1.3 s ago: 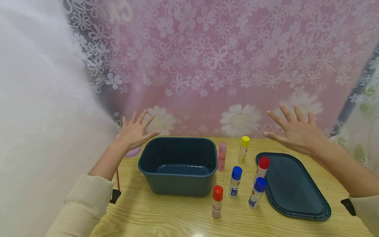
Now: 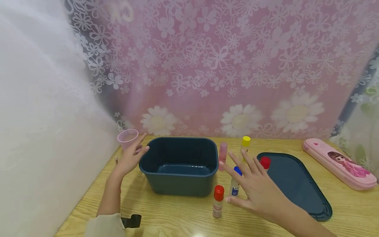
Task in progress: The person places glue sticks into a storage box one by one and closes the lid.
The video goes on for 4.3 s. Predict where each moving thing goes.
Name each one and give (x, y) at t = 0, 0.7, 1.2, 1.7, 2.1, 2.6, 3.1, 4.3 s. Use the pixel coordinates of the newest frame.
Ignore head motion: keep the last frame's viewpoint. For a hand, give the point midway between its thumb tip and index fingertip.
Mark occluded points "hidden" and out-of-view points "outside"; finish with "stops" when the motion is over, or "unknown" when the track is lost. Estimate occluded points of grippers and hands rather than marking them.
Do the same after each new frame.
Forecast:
clear glue stick with red cap: (218, 201) (218, 201) (218, 201) (218, 186) (211, 172) (193, 154) (171, 144) (159, 162)
left hand: (152, 140) (152, 147) stops
right hand: (226, 179) (218, 190) (219, 190) (219, 172) (212, 155) (191, 137) (169, 128) (160, 155)

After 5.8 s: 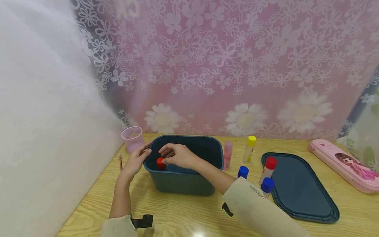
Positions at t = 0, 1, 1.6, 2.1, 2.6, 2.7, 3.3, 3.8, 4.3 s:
glue stick with blue cap: (266, 188) (266, 188) (266, 188) (267, 196) (268, 187) (267, 184) (245, 160) (213, 151) (189, 149)
right hand: (165, 157) (246, 150) (269, 180) (268, 180) (271, 170) (271, 166) (252, 142) (220, 130) (193, 132)

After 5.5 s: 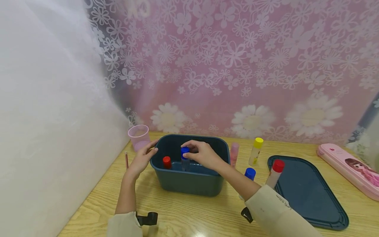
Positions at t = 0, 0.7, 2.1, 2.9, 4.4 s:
right hand: (187, 151) (186, 162) (202, 151) (248, 161) (253, 160)

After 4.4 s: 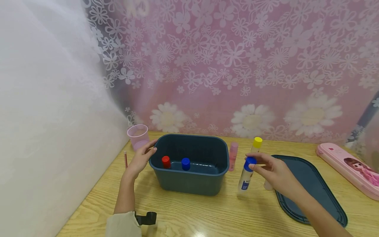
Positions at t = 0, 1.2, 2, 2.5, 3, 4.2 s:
glue stick with blue cap: (246, 175) (227, 143) (207, 156) (207, 162) (207, 164) (207, 166)
right hand: (252, 160) (232, 125) (209, 142) (208, 155) (207, 162) (260, 148)

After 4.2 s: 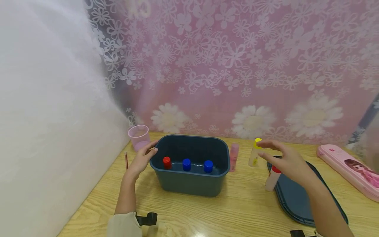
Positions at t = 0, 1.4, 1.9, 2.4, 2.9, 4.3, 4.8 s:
white glue stick with dark red cap: (273, 178) (273, 178) (273, 178) (273, 178) (274, 173) (244, 134) (219, 127)
right hand: (260, 149) (278, 164) (276, 163) (276, 164) (276, 158) (247, 118) (220, 111)

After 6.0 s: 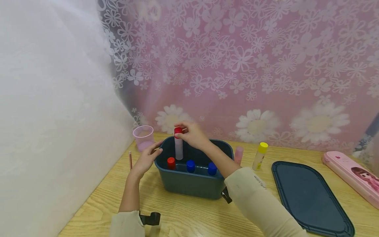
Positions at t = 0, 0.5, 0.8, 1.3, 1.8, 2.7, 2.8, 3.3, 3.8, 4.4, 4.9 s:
white glue stick with dark red cap: (179, 144) (177, 151) (175, 152) stops
pink glue stick: (238, 157) (238, 157) (238, 157) (238, 157) (238, 157) (238, 157) (238, 157) (238, 157) (240, 160) (243, 157) (247, 147)
right hand: (179, 131) (177, 141) (175, 145) (175, 149) (177, 145) (233, 133) (238, 136) (242, 148) (242, 149) (246, 145) (251, 133)

